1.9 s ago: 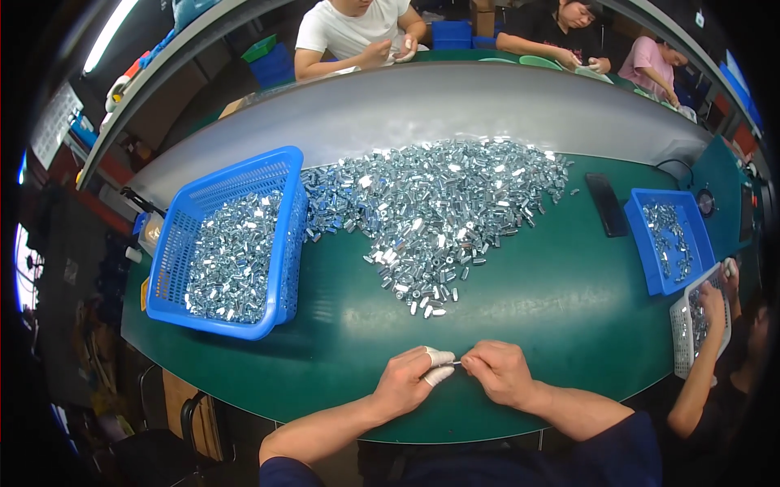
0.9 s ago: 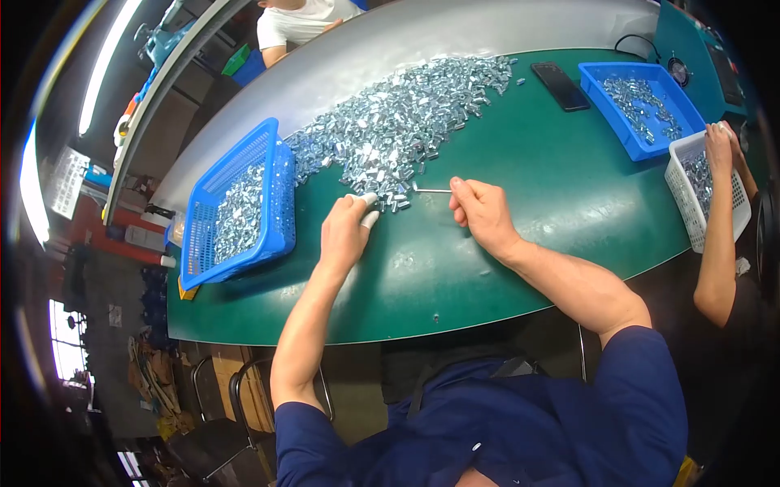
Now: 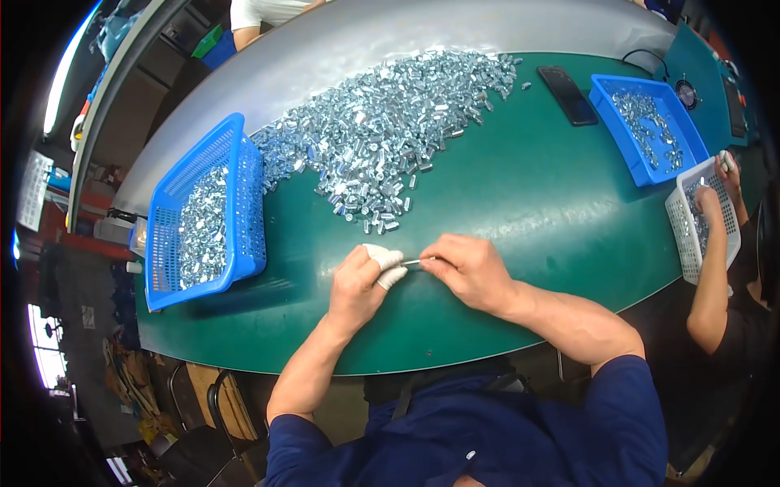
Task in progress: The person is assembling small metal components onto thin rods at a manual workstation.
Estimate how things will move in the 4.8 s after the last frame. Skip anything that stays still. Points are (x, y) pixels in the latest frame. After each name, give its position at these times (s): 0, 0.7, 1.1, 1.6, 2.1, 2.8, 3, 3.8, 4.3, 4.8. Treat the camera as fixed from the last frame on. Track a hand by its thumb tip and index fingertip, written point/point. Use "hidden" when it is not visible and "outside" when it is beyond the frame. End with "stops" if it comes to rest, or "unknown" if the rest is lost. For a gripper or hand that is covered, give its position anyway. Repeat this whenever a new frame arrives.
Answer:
thin metal rod: (412, 262) (412, 265) (414, 266) (419, 226) (413, 233) (406, 262) (412, 270) (416, 242) (406, 237) (407, 254)
left hand: (400, 271)/(395, 255) (409, 276)/(405, 265) (411, 273)/(408, 259) (262, 233)/(252, 224) (351, 232)/(346, 220) (390, 271)/(384, 257) (398, 277)/(394, 263) (299, 257)/(291, 249) (357, 231)/(349, 223) (385, 261)/(384, 250)
right hand: (426, 259)/(430, 260) (421, 262)/(425, 263) (421, 258)/(429, 273) (443, 216)/(446, 248) (435, 231)/(437, 256) (427, 266)/(437, 268) (424, 269)/(434, 269) (432, 230)/(438, 264) (425, 237)/(427, 256) (427, 251)/(428, 252)

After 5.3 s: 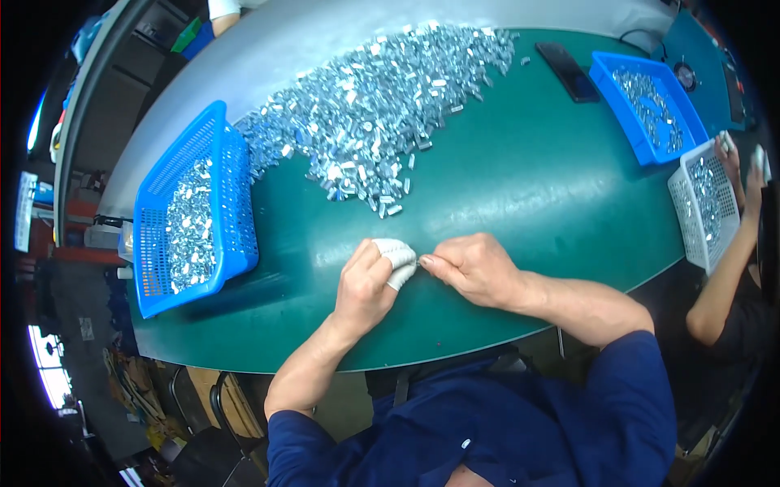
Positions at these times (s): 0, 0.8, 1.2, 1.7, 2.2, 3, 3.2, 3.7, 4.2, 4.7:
right hand: (426, 264)/(441, 270) (436, 259)/(435, 251) (436, 261)/(438, 254) (437, 261)/(436, 252) (437, 259)/(441, 260) (431, 269)/(433, 259) (431, 273)/(431, 262) (429, 268)/(438, 265) (429, 266)/(432, 260) (429, 269)/(431, 262)

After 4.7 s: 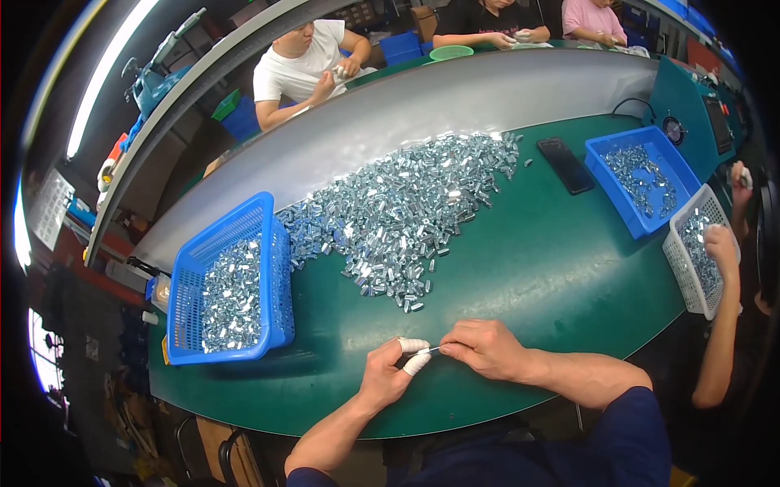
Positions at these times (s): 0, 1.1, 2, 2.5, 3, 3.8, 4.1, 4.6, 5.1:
thin metal rod: (434, 349) (438, 348) (439, 348) (442, 343) (445, 301) (433, 327) (434, 319) (428, 339) (437, 359)
small silver metal sleeve: hidden hidden hidden hidden hidden hidden (392, 329) (413, 341) (431, 361)
left hand: (428, 356)/(424, 345) (432, 355)/(427, 346) (433, 356)/(428, 345) (433, 351)/(428, 340) (278, 303)/(270, 294) (374, 321)/(376, 305) (399, 337)/(393, 324) (413, 348)/(404, 340) (434, 362)/(424, 352)
right hand: (444, 351)/(445, 345) (446, 349)/(448, 344) (447, 348)/(449, 344) (447, 334)/(457, 351) (467, 290)/(469, 316) (454, 317)/(459, 338) (452, 313)/(459, 330) (444, 335)/(450, 342) (444, 351)/(445, 351)

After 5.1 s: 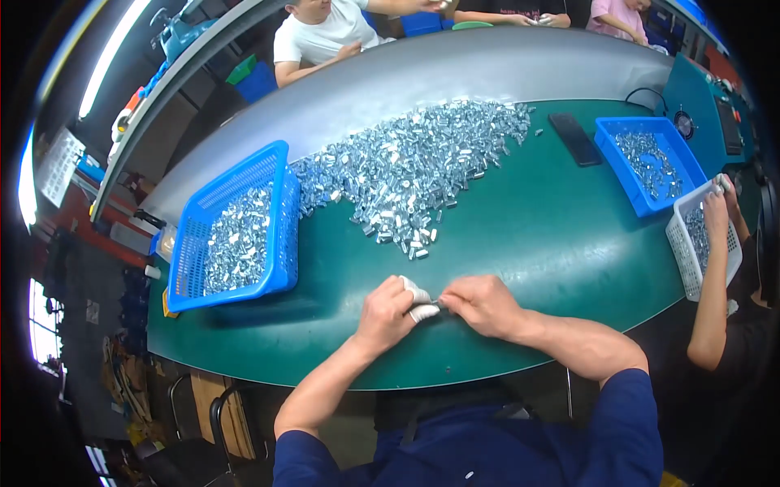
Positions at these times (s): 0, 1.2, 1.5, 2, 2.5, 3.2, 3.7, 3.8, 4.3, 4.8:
thin metal rod: (436, 302) (443, 240) (440, 249) (428, 273) (434, 266) (441, 275) (442, 277) (442, 277) (423, 288) (436, 250)
small silver metal sleeve: hidden hidden hidden (407, 267) (414, 264) (433, 275) (435, 276) (435, 278) (403, 290) hidden
left hand: (432, 305)/(424, 293) (356, 245)/(354, 225) (416, 271)/(416, 261) (401, 265)/(403, 252) (407, 265)/(405, 253) (429, 281)/(430, 271) (435, 282)/(434, 274) (436, 284)/(432, 273) (394, 288)/(392, 288) (265, 227)/(258, 211)
right hand: (444, 293)/(445, 294) (465, 231)/(463, 260) (460, 245)/(461, 270) (445, 270)/(451, 282) (450, 264)/(454, 273) (447, 274)/(449, 283) (447, 272)/(452, 279) (447, 270)/(453, 286) (442, 281)/(447, 285) (460, 249)/(458, 259)

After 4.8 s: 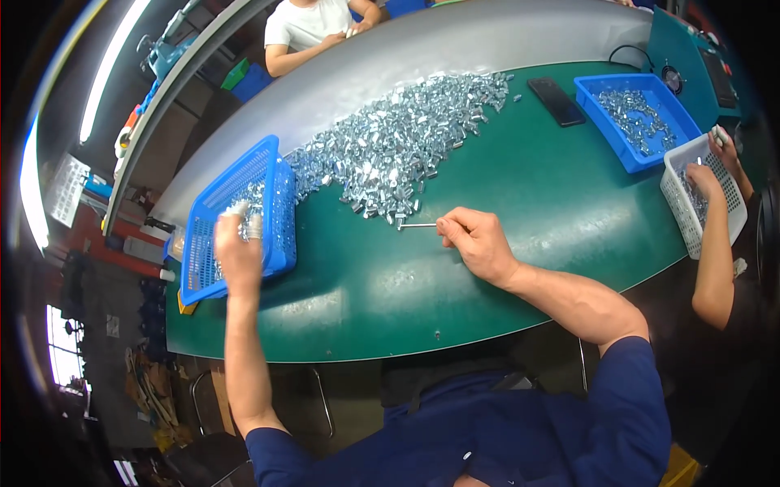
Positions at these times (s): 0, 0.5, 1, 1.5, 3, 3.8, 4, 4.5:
thin metal rod: (419, 225) (427, 209) (420, 227) (413, 245) (425, 257) (432, 256) stops
small silver metal sleeve: hidden hidden hidden (390, 242) (421, 259) (425, 260) (431, 261) (433, 262)
left hand: (263, 219)/(256, 206) (420, 222)/(425, 205) (394, 235)/(393, 224) (384, 234)/(390, 231) (421, 265)/(423, 257) (427, 263)/(424, 255) stops
right hand: (441, 222)/(442, 233) (448, 206)/(448, 219) unknown

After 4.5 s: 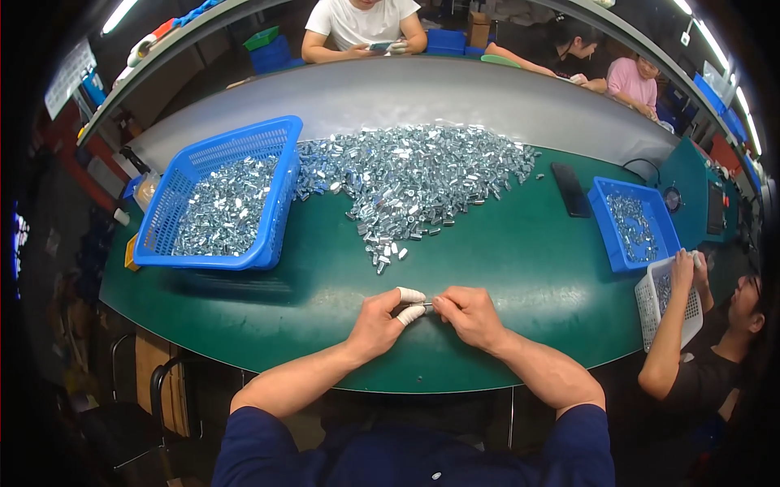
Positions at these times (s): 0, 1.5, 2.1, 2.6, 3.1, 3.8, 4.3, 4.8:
thin metal rod: (430, 304) (404, 305) (409, 303) hidden hidden hidden hidden hidden
left hand: (422, 308)/(420, 296) (536, 177)/(537, 151) (509, 191)/(511, 183) (461, 236)/(467, 224) (504, 185)/(505, 163) (523, 160)/(515, 149) (529, 175)/(517, 157) (529, 206)/(526, 181)
right hand: (436, 298)/(439, 309) (410, 315)/(424, 318) (414, 310)/(429, 314) (406, 313)/(418, 314) (405, 318)/(417, 320) (408, 323)/(420, 324) stops

